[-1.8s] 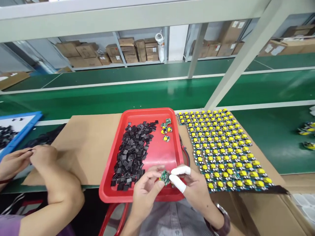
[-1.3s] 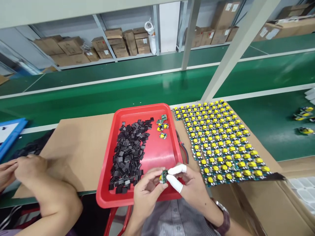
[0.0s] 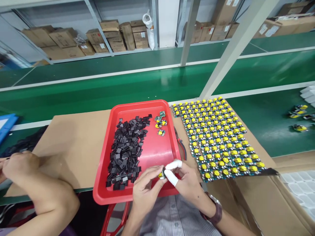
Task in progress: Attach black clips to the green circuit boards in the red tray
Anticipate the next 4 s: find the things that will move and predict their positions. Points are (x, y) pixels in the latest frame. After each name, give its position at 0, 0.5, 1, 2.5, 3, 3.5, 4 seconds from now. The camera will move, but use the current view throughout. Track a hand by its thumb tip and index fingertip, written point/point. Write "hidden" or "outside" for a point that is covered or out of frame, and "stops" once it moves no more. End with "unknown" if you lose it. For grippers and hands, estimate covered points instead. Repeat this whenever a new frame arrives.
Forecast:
bunch of clipped circuit boards: (160, 122) (160, 122) (160, 122) (154, 130) (152, 130) (159, 117) (165, 118)
small black clip: (164, 170) (162, 171) (158, 168) hidden hidden hidden hidden
left hand: (164, 179)/(164, 171) (162, 179)/(159, 167) (159, 176)/(158, 165) (145, 134)/(144, 121) (156, 166)/(155, 149) (156, 149)/(157, 134) (146, 120)/(146, 114)
right hand: (167, 172)/(166, 173) (168, 179)/(163, 172) (164, 182)/(154, 172) (151, 137)/(148, 122) (153, 136)/(150, 131) (151, 116)/(153, 117) (163, 112)/(160, 113)

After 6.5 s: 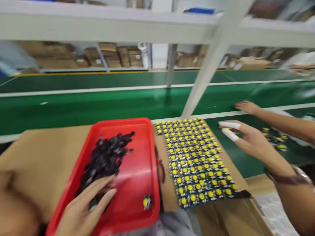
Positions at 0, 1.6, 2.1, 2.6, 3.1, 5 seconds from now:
green circuit board with yellow button: (147, 202) (147, 202) (147, 202) (147, 202) (135, 198) (143, 203)
small black clip: hidden (131, 186) (137, 195) (160, 189) (145, 198) hidden
right hand: (223, 129)/(217, 124) (134, 193)/(131, 182) (136, 204)/(137, 193) (164, 188)/(163, 184) (150, 201)/(147, 195) (128, 203)/(124, 203)

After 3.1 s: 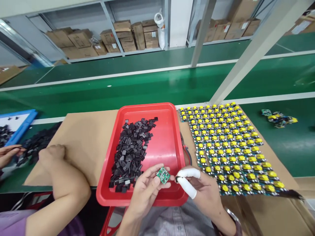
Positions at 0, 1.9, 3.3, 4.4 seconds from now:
green circuit board with yellow button: (163, 175) (159, 188) (169, 186) (167, 180)
small black clip: (176, 178) hidden (171, 179) (168, 175)
left hand: (160, 177)/(163, 165) (171, 201)/(163, 174) (172, 190)/(170, 178) (169, 184)/(168, 172)
right hand: (181, 180)/(179, 175) (159, 179)/(155, 178) (176, 183)/(174, 183) (175, 192)/(167, 178)

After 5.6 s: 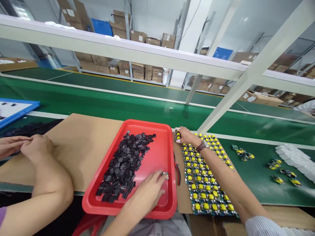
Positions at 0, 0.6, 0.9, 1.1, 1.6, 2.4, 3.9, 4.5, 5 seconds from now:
green circuit board with yellow button: (165, 175) (162, 149) stops
bunch of unclipped circuit boards: (178, 136) (176, 160) (158, 197) (163, 190) (153, 204) (164, 184) (165, 186) (161, 186) (160, 191)
left hand: (160, 190)/(167, 177) (171, 153)/(174, 153) (156, 183)/(162, 189) (161, 194)/(160, 206) (154, 183)/(155, 178) (158, 184)/(158, 177) (154, 175)/(156, 179) (157, 177)/(159, 183) (152, 190)/(157, 179)
right hand: (175, 138)/(174, 131) (174, 172)/(171, 147) (170, 200)/(158, 188) (166, 200)/(158, 184) (161, 208)/(156, 190) (204, 186)/(202, 175) (167, 190)/(161, 184) (161, 195)/(159, 176) (163, 145)/(159, 143)

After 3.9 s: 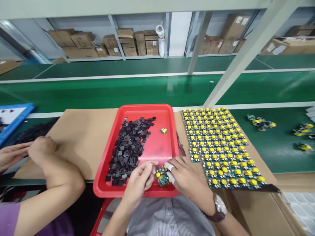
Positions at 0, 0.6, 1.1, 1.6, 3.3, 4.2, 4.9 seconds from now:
green circuit board with yellow button: hidden hidden hidden hidden (162, 166) (167, 171) (167, 172)
bunch of unclipped circuit boards: (163, 176) (160, 175) (162, 177) (161, 177) (158, 180) stops
small black clip: hidden hidden hidden (149, 118) hidden (170, 168) (168, 169)
left hand: (152, 163)/(157, 165) (157, 164)/(161, 167) (155, 173)/(159, 162) (158, 175)/(161, 168) (165, 172)/(167, 158) (167, 179)/(167, 167) (166, 179)/(168, 169)
right hand: (170, 173)/(163, 167) (163, 178)/(159, 162) (160, 129)/(157, 127) (148, 112)/(149, 114) unknown

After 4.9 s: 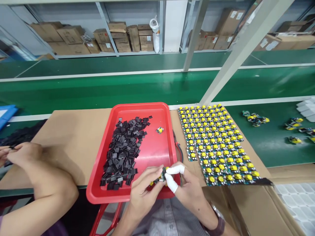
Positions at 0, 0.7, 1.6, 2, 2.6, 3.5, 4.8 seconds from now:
green circuit board with yellow button: (163, 174) (160, 175) (157, 175) (159, 177) (157, 177) (159, 127) (163, 128)
green circuit board with yellow button: hidden hidden hidden hidden hidden (148, 178) (147, 186)
small black clip: (165, 170) (162, 172) (161, 171) (163, 172) (158, 173) hidden hidden
left hand: (163, 181)/(165, 172) (162, 179)/(164, 171) (160, 178)/(159, 169) (160, 179)/(161, 169) (158, 179)/(158, 168) (162, 134)/(160, 128) (161, 181)/(155, 166)
right hand: (170, 175)/(168, 176) (166, 174)/(162, 175) (165, 183)/(164, 169) (166, 181)/(164, 171) (164, 182)/(157, 174) (185, 166)/(180, 154) (160, 157)/(160, 150)

